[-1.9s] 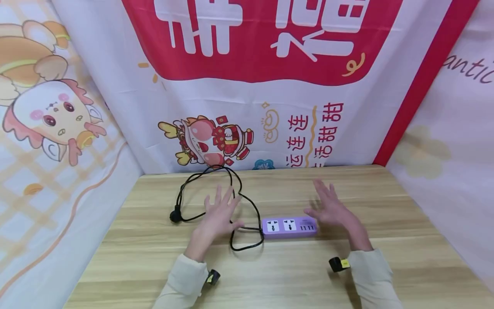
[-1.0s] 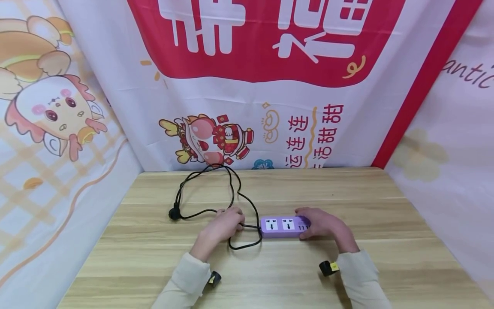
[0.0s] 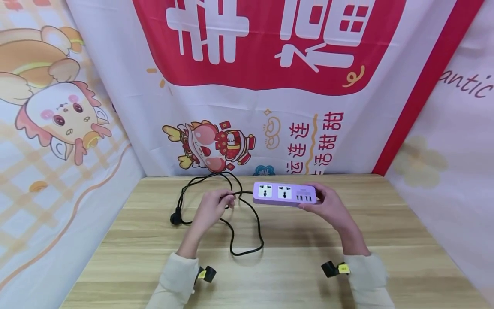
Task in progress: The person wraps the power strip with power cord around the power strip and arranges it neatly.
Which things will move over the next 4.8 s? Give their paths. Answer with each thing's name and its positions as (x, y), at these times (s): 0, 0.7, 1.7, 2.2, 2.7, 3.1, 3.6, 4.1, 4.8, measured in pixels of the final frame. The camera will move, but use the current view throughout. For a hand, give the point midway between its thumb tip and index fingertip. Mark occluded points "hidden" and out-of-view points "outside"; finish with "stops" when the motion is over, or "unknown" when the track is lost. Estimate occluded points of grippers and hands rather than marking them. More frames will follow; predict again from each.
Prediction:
purple power strip with black cord: (283, 193) (277, 173) (258, 209) (257, 210) (260, 196) (264, 187) (270, 180) (272, 175) (281, 173)
left hand: (232, 197) (244, 194) (239, 203) (237, 203) (235, 194) (240, 193) (245, 197) (246, 205) (246, 202)
right hand: (296, 192) (290, 175) (270, 199) (266, 203) (270, 193) (274, 186) (283, 179) (287, 177) (296, 174)

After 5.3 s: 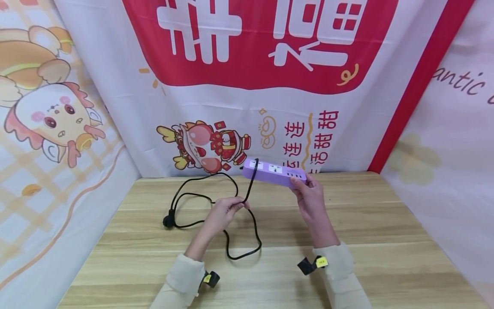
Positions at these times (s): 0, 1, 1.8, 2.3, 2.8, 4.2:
purple power strip with black cord: (274, 173) (256, 206) (253, 204) (257, 189) (265, 180) (280, 169)
left hand: (243, 205) (227, 199) (228, 194) (230, 188) (236, 190) (237, 207)
right hand: (290, 173) (270, 198) (265, 198) (267, 187) (276, 179) (296, 170)

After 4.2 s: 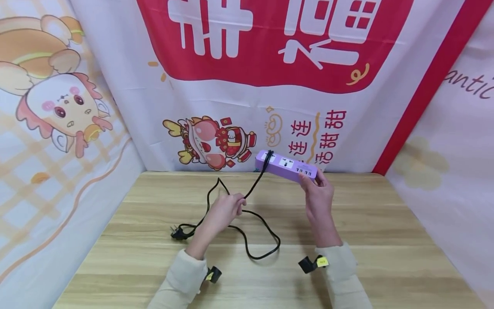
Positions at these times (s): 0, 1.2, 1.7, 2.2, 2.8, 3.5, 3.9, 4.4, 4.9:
purple power strip with black cord: (286, 167) (263, 186) (263, 207) (263, 205) (265, 194) (273, 177) (280, 172) (288, 166) (277, 170)
left hand: (241, 203) (232, 198) (238, 197) (237, 195) (239, 188) (247, 193) (251, 198) (251, 213) (248, 209)
right hand: (301, 169) (280, 179) (277, 199) (275, 199) (276, 191) (285, 177) (292, 172) (303, 168) (295, 169)

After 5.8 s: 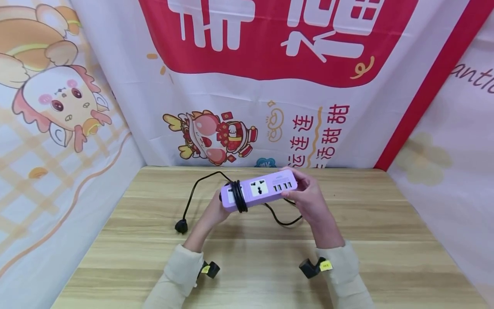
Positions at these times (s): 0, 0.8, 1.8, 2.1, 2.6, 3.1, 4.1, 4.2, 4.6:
purple power strip with black cord: (259, 190) (258, 203) (254, 192) (259, 185) (266, 176) (278, 166) (270, 169) (270, 169) (261, 176)
left hand: (236, 196) (234, 192) (233, 182) (240, 184) (246, 185) (256, 200) (252, 200) (250, 199) (246, 197)
right hand: (275, 182) (272, 195) (265, 189) (270, 183) (278, 175) (294, 168) (289, 168) (289, 169) (280, 172)

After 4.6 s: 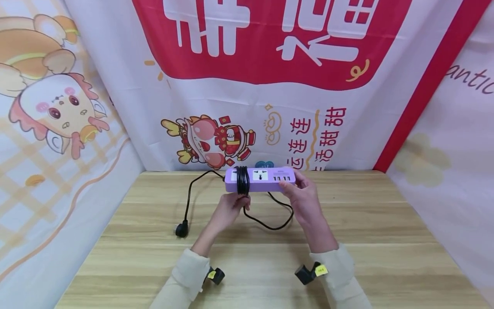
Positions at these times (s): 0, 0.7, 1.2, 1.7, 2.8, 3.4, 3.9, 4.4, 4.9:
purple power strip with black cord: (259, 179) (257, 194) (259, 209) (257, 210) (261, 187) (264, 180) (273, 172) (266, 176) (261, 179)
left hand: (245, 201) (235, 199) (239, 199) (238, 198) (243, 192) (247, 192) (258, 203) (255, 204) (250, 202)
right hand: (278, 175) (273, 185) (272, 198) (266, 200) (270, 183) (276, 176) (290, 171) (284, 173) (279, 174)

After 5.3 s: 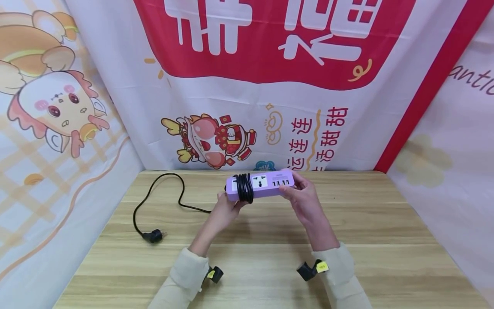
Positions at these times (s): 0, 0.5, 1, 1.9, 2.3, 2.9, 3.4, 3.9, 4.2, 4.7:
purple power strip with black cord: (259, 185) (254, 197) (256, 208) (255, 208) (257, 202) (258, 194) (263, 186) (269, 180) (277, 175) (275, 173)
left hand: (244, 196) (231, 202) (236, 200) (238, 197) (239, 194) (240, 192) (246, 193) (250, 196) (257, 209) (261, 210)
right hand: (277, 178) (271, 186) (269, 196) (265, 198) (265, 193) (267, 190) (272, 185) (280, 179) (289, 174) (290, 172)

